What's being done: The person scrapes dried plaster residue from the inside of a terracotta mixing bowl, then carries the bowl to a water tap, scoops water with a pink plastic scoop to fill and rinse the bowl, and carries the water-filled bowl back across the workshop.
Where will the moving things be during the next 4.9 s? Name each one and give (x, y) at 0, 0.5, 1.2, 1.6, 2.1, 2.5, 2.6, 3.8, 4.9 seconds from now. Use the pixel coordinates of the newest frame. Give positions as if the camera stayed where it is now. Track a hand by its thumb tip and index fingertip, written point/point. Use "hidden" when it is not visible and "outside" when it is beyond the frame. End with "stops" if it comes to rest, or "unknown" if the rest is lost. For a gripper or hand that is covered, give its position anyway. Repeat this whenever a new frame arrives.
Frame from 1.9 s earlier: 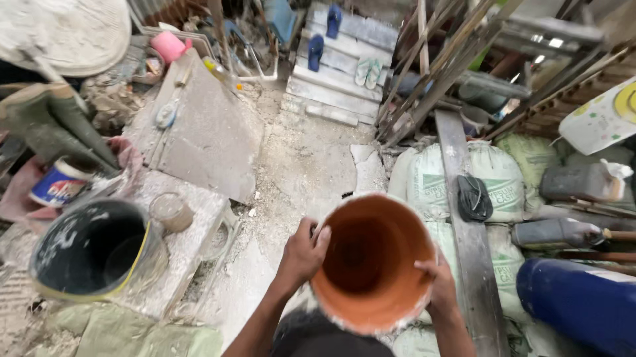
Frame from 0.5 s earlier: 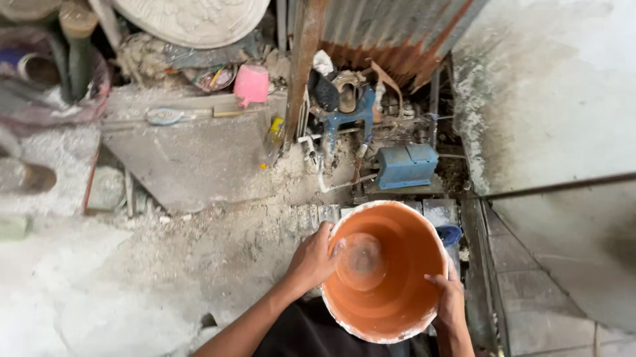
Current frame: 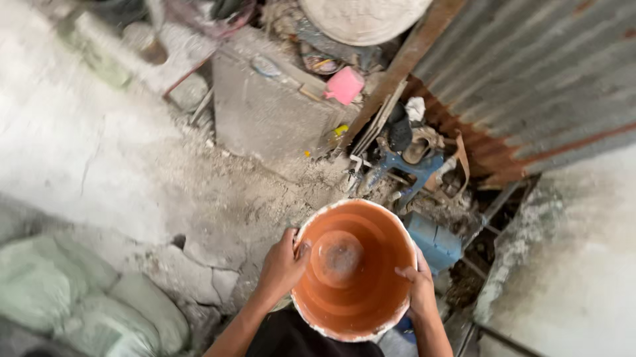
terracotta mixing bowl: (353, 269) (350, 288) (291, 264) (283, 233) (279, 210) (285, 196) (286, 193) (264, 197) (264, 197)
pink plastic scoop: (345, 85) (345, 85) (345, 85) (345, 85) (345, 85) (345, 85) (345, 85) (345, 85) (288, 169)
left hand: (311, 245)/(299, 236) (300, 288)/(287, 278) (233, 271)/(224, 261) (234, 251)/(217, 238) (251, 229)/(237, 221) (261, 213)/(256, 205) (264, 208)/(259, 198) (258, 192)/(240, 197) (288, 192)/(287, 192)
right hand: (401, 273)/(401, 242) (391, 265)/(382, 239) (332, 235)/(323, 217) (319, 209)/(313, 193) (296, 178)/(293, 170) (303, 173)/(300, 165) (309, 172)/(308, 163) (327, 191)/(321, 185) (343, 184)/(340, 176)

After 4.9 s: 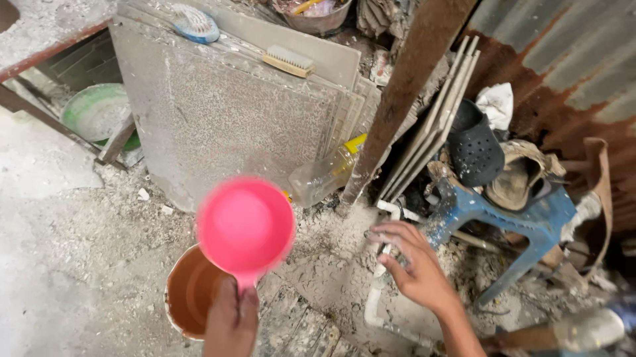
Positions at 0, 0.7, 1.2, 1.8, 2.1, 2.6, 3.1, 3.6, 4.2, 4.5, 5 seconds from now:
pink plastic scoop: (245, 226) (352, 221) (348, 242) (349, 249) (355, 249) (349, 248) stops
metal water tap handle: (378, 236) (377, 208) (382, 216) (382, 224) stops
left hand: (250, 282)/(251, 280) (344, 257)/(338, 251) (335, 273)/(335, 277) (334, 280)/(338, 287) (338, 281)/(341, 287) (334, 281)/(338, 288) (334, 282)/(335, 293) (336, 284)/(331, 301) (338, 290)/(335, 297) (334, 283)/(333, 297) (335, 288)/(331, 294)
right hand: (377, 257)/(370, 236) (369, 215)/(373, 209) (390, 214)/(386, 209) (398, 229)/(382, 216) stops

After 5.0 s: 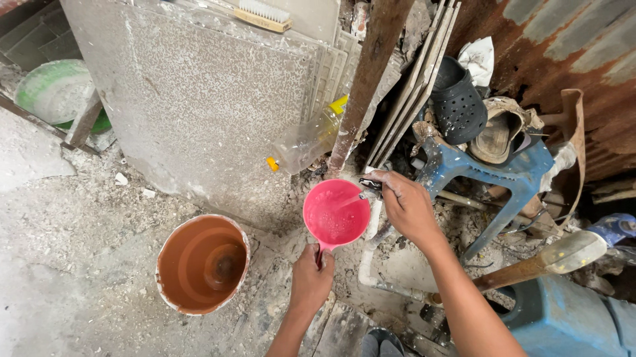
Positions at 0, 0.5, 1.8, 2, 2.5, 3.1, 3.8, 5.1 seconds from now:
pink plastic scoop: (336, 212) (338, 213) (346, 215) (351, 218) (343, 220) (334, 216) stops
left hand: (328, 251)/(324, 257) (326, 244)/(328, 258) (336, 249)/(335, 260) (338, 253)/(338, 262) (335, 251)/(336, 260) (327, 247)/(331, 249) stops

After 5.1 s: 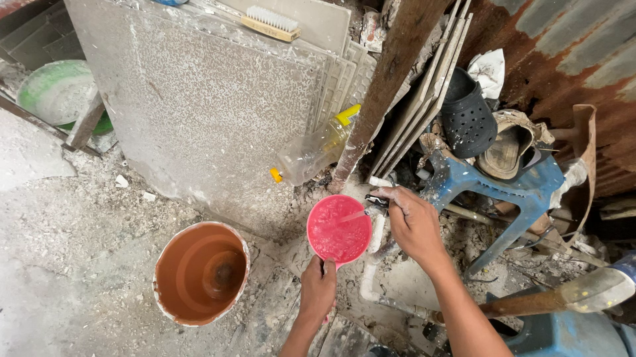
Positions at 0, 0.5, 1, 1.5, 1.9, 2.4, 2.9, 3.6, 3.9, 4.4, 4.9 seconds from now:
pink plastic scoop: (339, 229) (340, 230) (339, 231) (339, 232) (330, 228) (259, 249) (183, 305) (148, 338) (141, 328) (167, 287) (310, 242)
left hand: (330, 259)/(332, 263) (331, 258)/(333, 261) (330, 258)/(332, 265) (329, 258)/(332, 266) (323, 259)/(324, 268) (261, 285)/(264, 291) (200, 335)/(200, 348) (177, 348)/outside (179, 338)/(167, 347) (194, 319)/(186, 315) (300, 280)/(295, 278)
right hand: (395, 204)/(377, 191) (396, 205)/(378, 194) (397, 207)/(378, 196) (396, 208)/(377, 201) (407, 222)/(396, 230) (343, 258)/(344, 271) (250, 291)/(246, 281) (250, 288)/(245, 278) (268, 280)/(264, 273) (387, 261)/(358, 256) (384, 225)/(382, 202)

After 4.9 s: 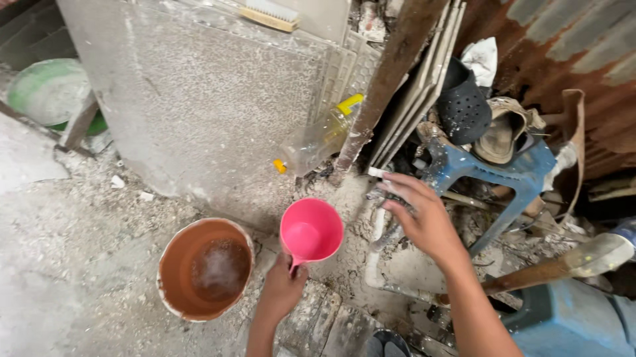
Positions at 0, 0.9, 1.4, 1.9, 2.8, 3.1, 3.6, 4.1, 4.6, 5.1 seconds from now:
pink plastic scoop: (311, 230) (350, 216) stops
left hand: (303, 266)/(298, 266) (341, 250)/(343, 259) (336, 248)/(340, 256) (337, 247)/(339, 260) stops
right hand: (384, 206)/(382, 185) (378, 188)/(380, 182) (391, 187)/(379, 175) (395, 191)/(378, 176) stops

